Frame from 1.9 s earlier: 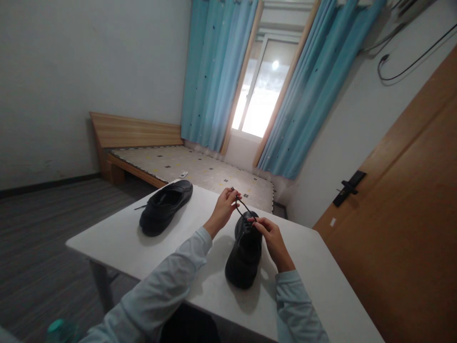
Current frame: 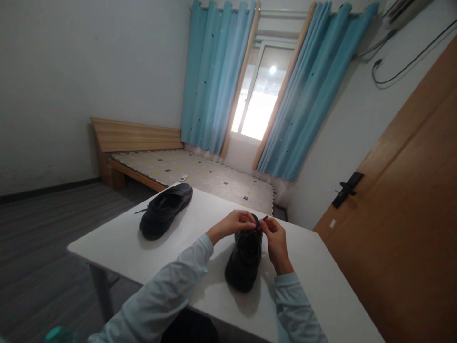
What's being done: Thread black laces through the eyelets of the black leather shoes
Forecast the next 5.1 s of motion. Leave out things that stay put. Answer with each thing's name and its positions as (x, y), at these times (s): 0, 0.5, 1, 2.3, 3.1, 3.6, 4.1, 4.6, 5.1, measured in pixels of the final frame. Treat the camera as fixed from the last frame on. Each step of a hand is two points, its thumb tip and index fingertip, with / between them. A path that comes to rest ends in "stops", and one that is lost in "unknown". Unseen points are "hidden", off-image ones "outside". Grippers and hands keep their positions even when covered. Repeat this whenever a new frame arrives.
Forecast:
black shoelace: (259, 220) (260, 217) (259, 218) (255, 224) (253, 229) (251, 232) stops
left hand: (257, 228)/(254, 226) (258, 228)/(253, 226) (256, 225)/(253, 222) (250, 210)/(247, 215) (245, 204)/(242, 210) (245, 204)/(240, 210) (245, 208)/(237, 213) (247, 212)/(241, 216) (251, 230)/(247, 227)
right hand: (260, 221)/(261, 222) (259, 221)/(260, 220) (259, 221)/(260, 220) (268, 220)/(267, 222) (271, 220)/(270, 224) (270, 222)/(271, 225) (268, 225)/(269, 229) (276, 222)/(277, 223) (261, 225)/(263, 225)

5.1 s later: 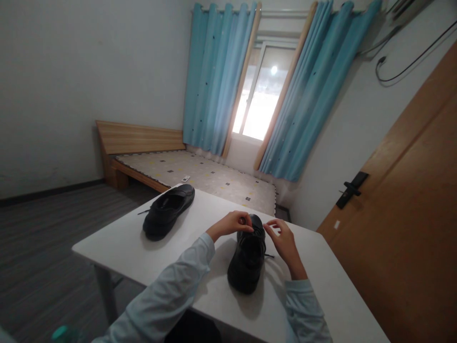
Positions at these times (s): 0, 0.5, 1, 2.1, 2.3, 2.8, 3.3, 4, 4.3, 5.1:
black shoelace: (254, 235) (256, 237) (257, 236) (253, 232) (254, 230) (254, 226) (256, 228) (259, 228) (257, 228) (255, 227)
left hand: (254, 231)/(250, 228) (251, 235)/(248, 231) (251, 235)/(248, 231) (239, 233)/(245, 232) (242, 226)/(246, 232) (244, 223)/(248, 225) (253, 227)/(252, 225) stops
right hand: (264, 226)/(267, 226) (257, 240)/(264, 246) (261, 236)/(253, 241) (259, 235)/(251, 230) (259, 234)/(250, 229) (258, 231)/(252, 228) (256, 232)/(250, 230) (265, 227)/(254, 228) (257, 230)/(252, 229) (256, 230)/(250, 228)

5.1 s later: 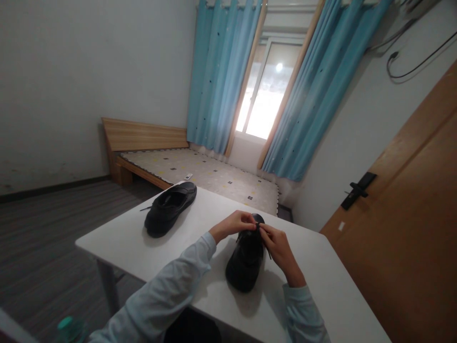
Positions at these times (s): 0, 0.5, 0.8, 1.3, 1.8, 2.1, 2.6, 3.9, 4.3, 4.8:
black shoelace: (258, 226) (257, 230) (258, 229) (258, 230) (258, 230) (258, 232) (257, 232) (255, 235) (255, 229) (257, 233)
left hand: (258, 229)/(255, 228) (256, 230)/(256, 230) (254, 229)/(254, 229) (251, 229)/(248, 232) (249, 230)/(244, 233) (255, 230)/(245, 232) (253, 231)/(243, 234) (246, 234)/(238, 235) (249, 220)/(241, 230) (242, 223)/(240, 223)
right hand: (259, 228)/(253, 227) (259, 229)/(260, 231) (262, 229)/(263, 232) (266, 231)/(269, 236) (266, 233)/(269, 239) (262, 232)/(267, 242) (264, 231)/(268, 245) (264, 239)/(272, 252) (265, 225)/(269, 237) (271, 220)/(271, 225)

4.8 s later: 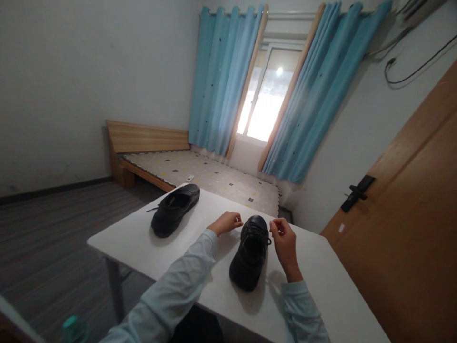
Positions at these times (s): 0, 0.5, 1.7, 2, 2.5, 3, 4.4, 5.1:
black leather shoe: (249, 253) (248, 248) (299, 243) (314, 246) (318, 249) (315, 246) (321, 252) (321, 252)
black leather shoe: (175, 210) (175, 210) (175, 210) (175, 210) (175, 210) (175, 210) (175, 206) (184, 212)
black shoelace: (258, 234) (258, 235) (304, 229) (319, 235) (323, 237) (330, 241) (326, 239) (326, 239)
left hand: (243, 224)/(241, 225) (241, 225)/(240, 225) (238, 224)/(240, 226) (238, 224)/(239, 225) (238, 225)/(239, 226) (237, 225)/(238, 226) (191, 203)/(189, 199) (188, 220)/(189, 217)
right hand: (270, 222)/(271, 226) (243, 250)/(246, 252) (301, 241)/(301, 243) (317, 245)/(318, 247) (323, 255)/(324, 252) (299, 241)/(298, 235) (255, 236)/(252, 240) (256, 237)/(253, 240)

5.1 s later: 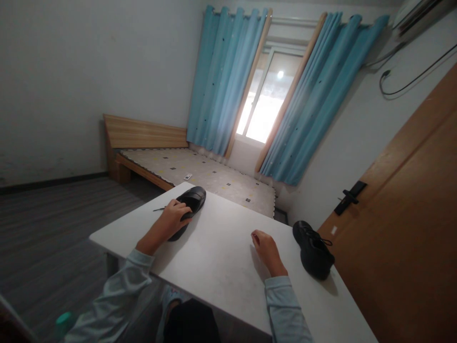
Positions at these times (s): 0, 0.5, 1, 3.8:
black leather shoe: (185, 211) (210, 221) (231, 225) (250, 249)
black shoelace: (159, 210) (188, 219) (204, 224) (204, 224)
left hand: (191, 218)/(192, 215) (217, 227)/(219, 226) (239, 234)/(242, 235) (205, 247)/(210, 250)
right hand: (254, 236)/(251, 239) (255, 236)/(252, 239) (258, 233)/(255, 235) (268, 237)/(265, 233)

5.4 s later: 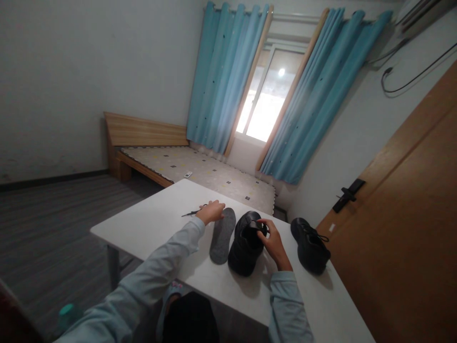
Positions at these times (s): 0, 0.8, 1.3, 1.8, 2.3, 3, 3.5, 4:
black leather shoe: (246, 243) (246, 242) (246, 242) (248, 244) (235, 250) (251, 218) (243, 255) (245, 256)
gray insole: (222, 235) (221, 238) (221, 239) (222, 237) (245, 274) (248, 263) (253, 251) (264, 255)
left hand: (224, 216)/(225, 210) (228, 217)/(236, 210) (228, 215)/(235, 204) (231, 200)/(235, 199) (258, 219)/(264, 219) (261, 238)/(262, 240) (262, 244)/(261, 245) (265, 231)/(266, 222)

